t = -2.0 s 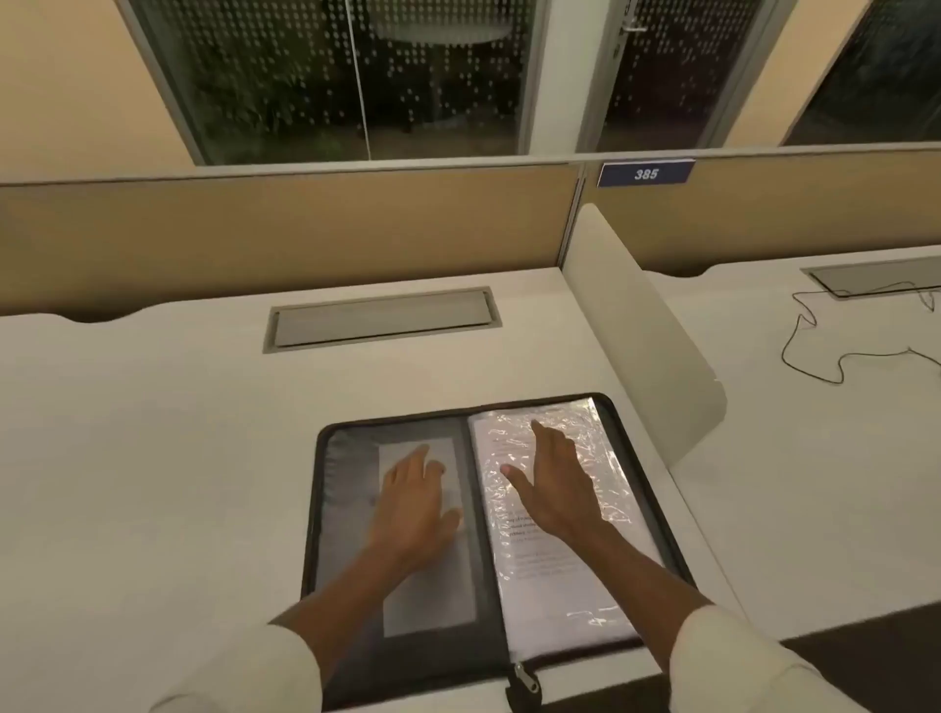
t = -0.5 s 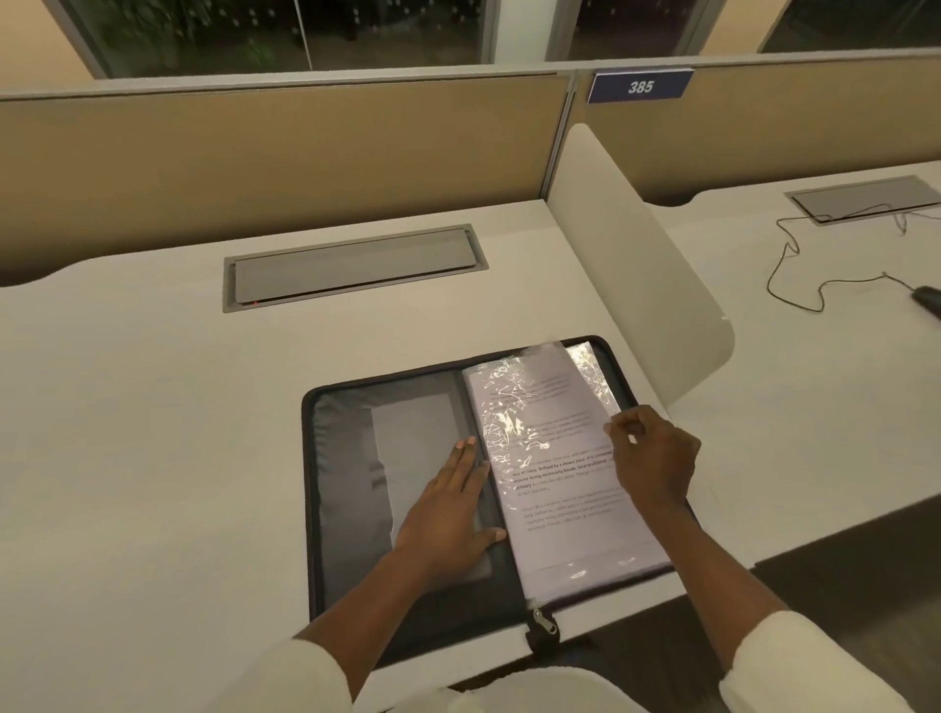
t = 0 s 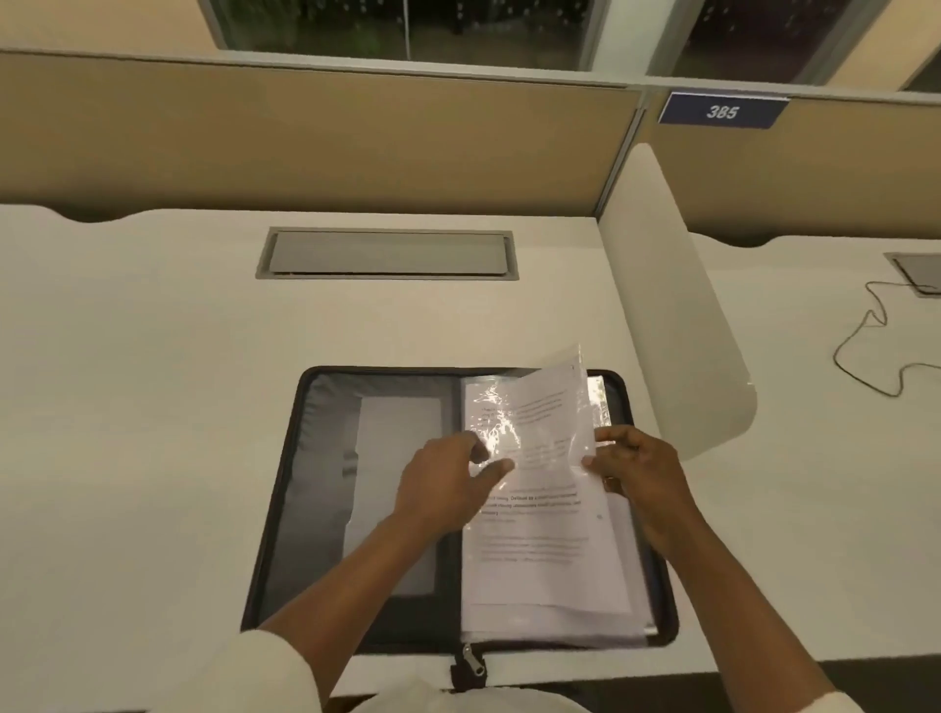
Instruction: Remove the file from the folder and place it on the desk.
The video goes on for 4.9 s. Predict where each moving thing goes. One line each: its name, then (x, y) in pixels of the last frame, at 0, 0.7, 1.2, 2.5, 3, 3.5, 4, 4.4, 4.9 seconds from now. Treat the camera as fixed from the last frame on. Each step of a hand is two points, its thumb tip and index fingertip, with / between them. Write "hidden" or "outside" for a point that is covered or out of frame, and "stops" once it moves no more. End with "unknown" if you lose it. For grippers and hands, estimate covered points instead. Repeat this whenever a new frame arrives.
printed paper sheet marked 1: (541, 497) (548, 512) (551, 499) (544, 500) (542, 497) (534, 380) (519, 272) (501, 259) (442, 358)
left hand: (511, 457)/(484, 454) (562, 426)/(553, 440) (596, 474)/(583, 462) (499, 387)/(497, 383) (501, 394)/(493, 372) (504, 444)/(479, 415) (508, 449)/(486, 417) (454, 364)/(409, 353) (384, 375)/(378, 375)
right hand: (582, 461)/(590, 441) (585, 423)/(574, 425) (535, 395)/(538, 380) (517, 355)/(531, 374) (532, 393)/(535, 383) (519, 299)/(526, 287) (515, 193)/(521, 184) (495, 161)/(499, 155) (459, 253)/(453, 238)

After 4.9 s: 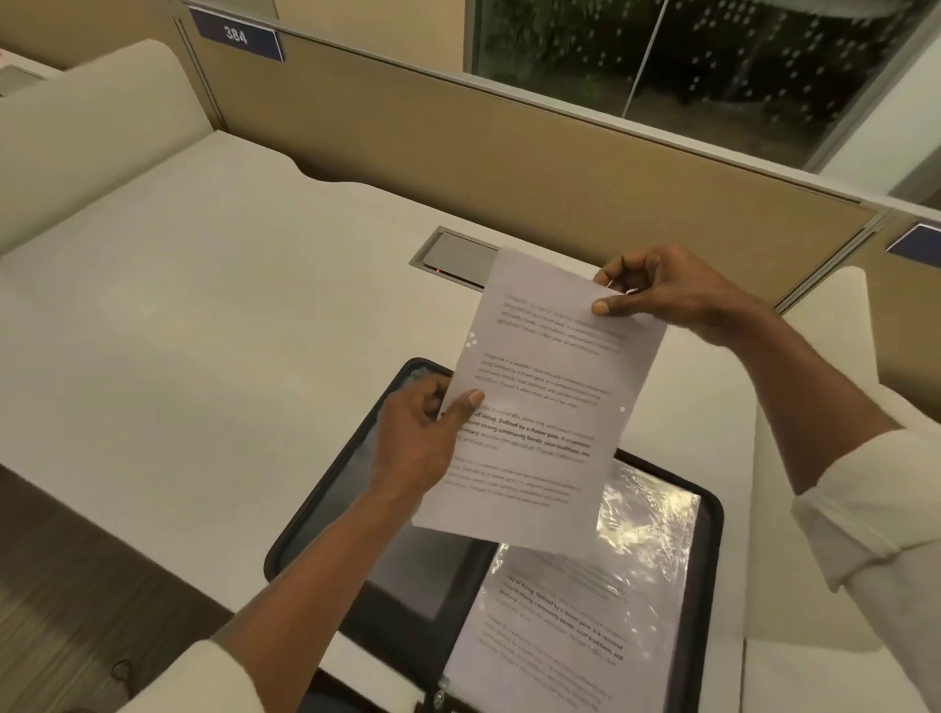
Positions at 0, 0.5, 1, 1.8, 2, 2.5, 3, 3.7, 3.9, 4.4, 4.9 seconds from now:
printed paper sheet marked 1: (538, 401) (350, 412) (271, 418) stops
clear plastic sleeve: (576, 595) (576, 595) (576, 595) (576, 595) (576, 595) (576, 595) (584, 596) (585, 595) (552, 582) (440, 517) (426, 512)
left hand: (478, 393)/(472, 391) (289, 377)/(293, 397) (228, 380)/(218, 389) (287, 397)/(265, 400) (393, 449)/(377, 450) (540, 577)/(530, 552) (554, 579)/(541, 552) (639, 569)/(593, 564) (582, 539)/(567, 542) (433, 442)/(425, 462) (407, 447)/(395, 448)
right hand: (597, 309)/(597, 293) (408, 418)/(415, 401) (320, 424)/(332, 421) (359, 454)/(374, 442) (423, 497)/(447, 482) (576, 584)/(661, 597) (634, 597)/(675, 599) (609, 595)/(621, 590) (569, 590)/(576, 578) (607, 597)/(665, 591) (614, 604)/(685, 593)

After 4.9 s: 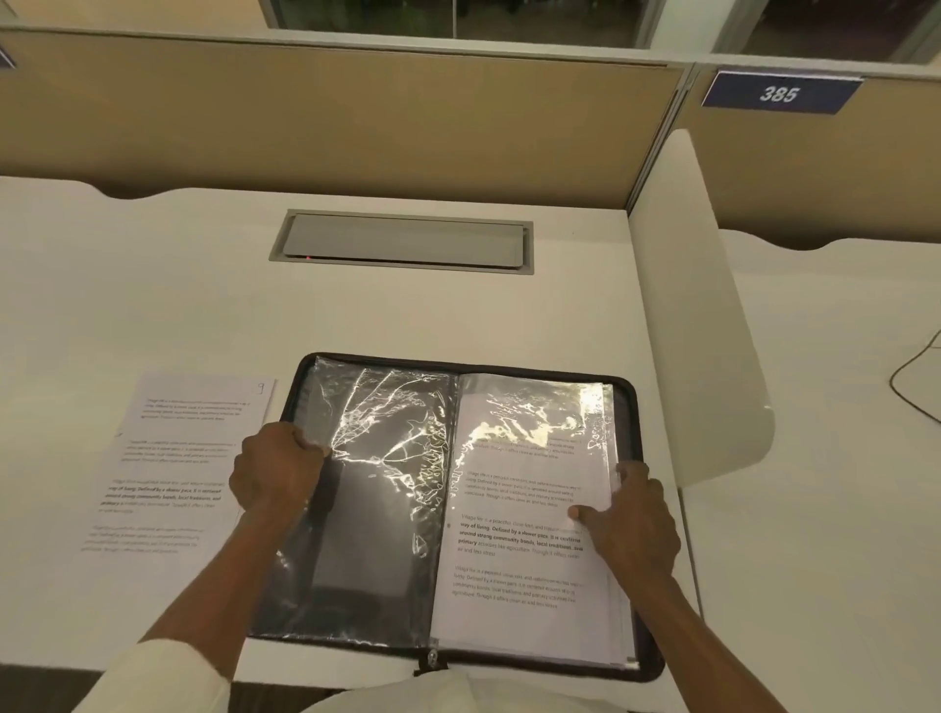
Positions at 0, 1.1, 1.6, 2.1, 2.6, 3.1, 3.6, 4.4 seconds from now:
printed paper sheet marked 2: (532, 515) (522, 526) (531, 521) (534, 515) (530, 506) (533, 501) (528, 504) (538, 361)
clear plastic sleeve: (532, 515) (524, 522) (534, 516) (535, 509) (527, 501) (529, 497) (519, 492) (519, 492)
left hand: (322, 449)/(310, 455) (543, 437)/(524, 458) (522, 421)/(504, 458) (540, 425)/(512, 456) (568, 416)/(544, 422) (544, 445)/(518, 452) (521, 520)/(477, 473) (515, 530)/(472, 485)
right hand: (564, 510)/(619, 475) (528, 478)/(554, 455) (553, 461)/(585, 437) (533, 364)/(533, 366) (519, 383)/(530, 376) (535, 420)/(544, 406) (542, 403)/(548, 392) (544, 265)/(552, 256)

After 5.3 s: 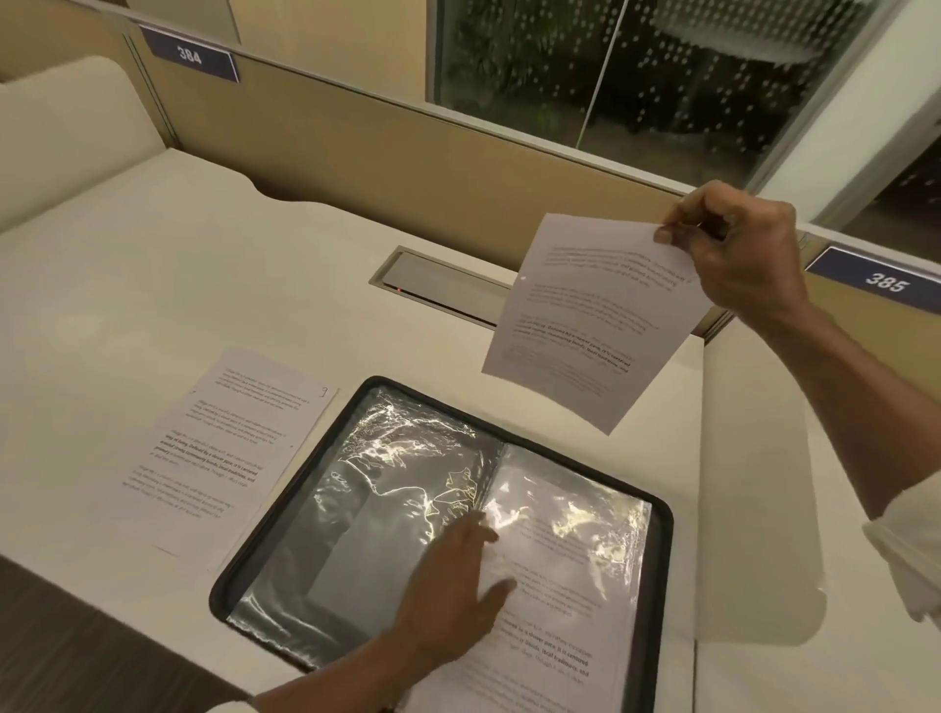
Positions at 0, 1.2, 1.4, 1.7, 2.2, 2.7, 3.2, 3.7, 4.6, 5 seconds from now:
printed paper sheet marked 2: (595, 316) (253, 415) (226, 424) (220, 445) stops
clear plastic sleeve: (541, 591) (541, 591) (541, 591) (541, 591) (541, 591) (541, 591) (541, 591) (541, 591) (528, 610) (505, 598)
left hand: (519, 576)/(501, 527) (189, 404)/(190, 406) (177, 405)/(168, 410) (180, 421)/(162, 425) (177, 429)/(145, 413) (322, 469)/(309, 471) (461, 624)/(473, 564) (480, 635)/(485, 565) (545, 609)/(515, 584) (542, 554)/(522, 586)
right hand: (665, 224)/(673, 230) (312, 431)/(316, 415) (280, 444)/(287, 432) (260, 462)/(276, 464) (267, 457)/(309, 440) (385, 536)/(410, 511) (509, 611)/(592, 617) (564, 621)/(632, 621) (577, 619)/(594, 623) (527, 603)/(551, 614)

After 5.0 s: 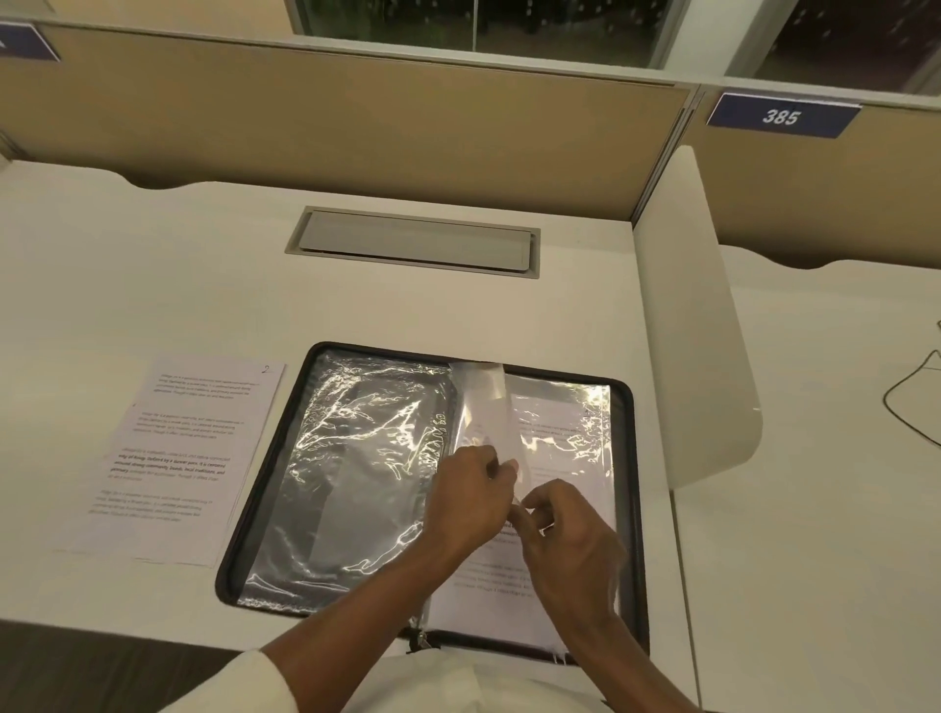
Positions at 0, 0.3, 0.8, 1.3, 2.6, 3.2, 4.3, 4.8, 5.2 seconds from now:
printed paper sheet marked 3: (532, 507) (532, 507) (532, 507) (528, 511) (509, 505) (528, 494) (529, 459) (537, 352) (531, 289)
clear plastic sleeve: (488, 503) (487, 503) (371, 490) (361, 491) (352, 489) stops
clear plastic sleeve: (551, 503) (551, 503) (551, 503) (534, 497) (504, 493) (526, 484) stops
left hand: (512, 456)/(501, 489) (517, 447)/(494, 479) (371, 418)/(356, 451) (318, 434)/(294, 443) (518, 417)/(493, 433) (574, 422)/(527, 451) (538, 537)/(487, 480) (533, 565)/(485, 506) (516, 475)/(494, 452)
right hand: (506, 500)/(531, 503) (501, 494)/(545, 462) (580, 467)/(601, 455) (584, 441)/(587, 440) (473, 359)/(482, 352) (507, 405)/(523, 393) (538, 358)/(547, 344) (556, 260)/(560, 259) (550, 198)/(556, 192)

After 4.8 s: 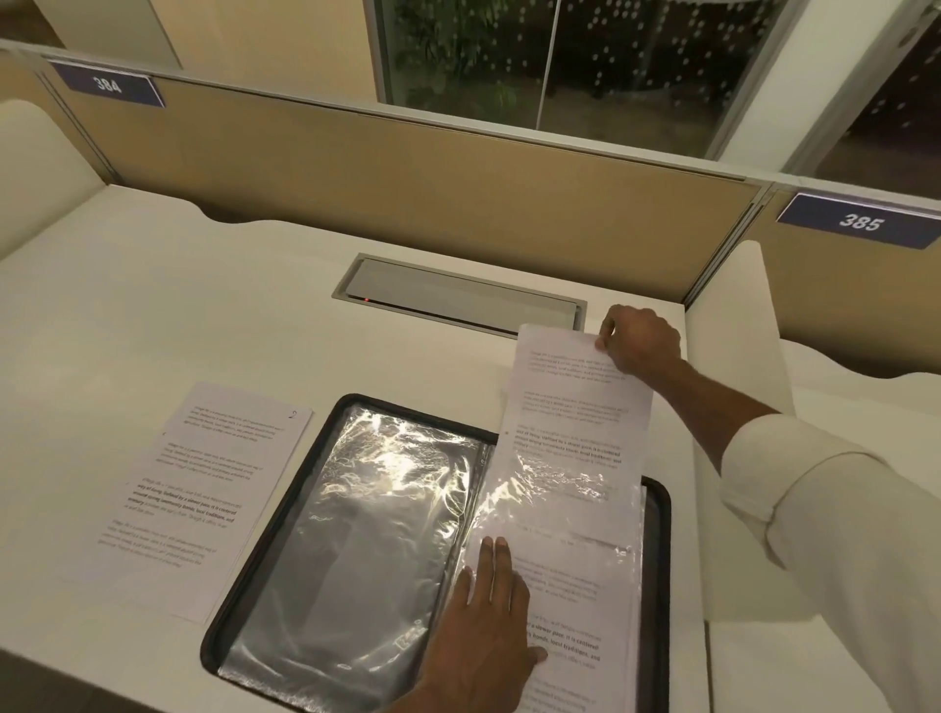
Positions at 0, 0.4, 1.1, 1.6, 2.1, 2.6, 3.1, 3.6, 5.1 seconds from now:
printed paper sheet marked 3: (570, 438) (573, 379) (486, 416) (330, 437) (204, 482) (213, 489) (209, 495) (197, 495) (197, 495)
clear plastic sleeve: (541, 606) (541, 606) (541, 606) (541, 606) (541, 606) (541, 606) (541, 606) (541, 606) (505, 625)
left hand: (539, 686)/(495, 600) (533, 582)/(512, 547) (412, 414)/(402, 415) (247, 443)/(247, 453) (127, 452)/(121, 461) (163, 457)/(145, 462) (161, 456)/(131, 452) (346, 510)/(328, 498) (538, 574)/(532, 600)
right hand: (601, 342)/(606, 341) (603, 284)/(611, 281) (509, 281)/(522, 273) (386, 386)/(399, 367) (250, 483)/(257, 469) (254, 493)/(277, 489) (255, 488)/(272, 481) (408, 553)/(404, 545) (525, 622)/(552, 636)

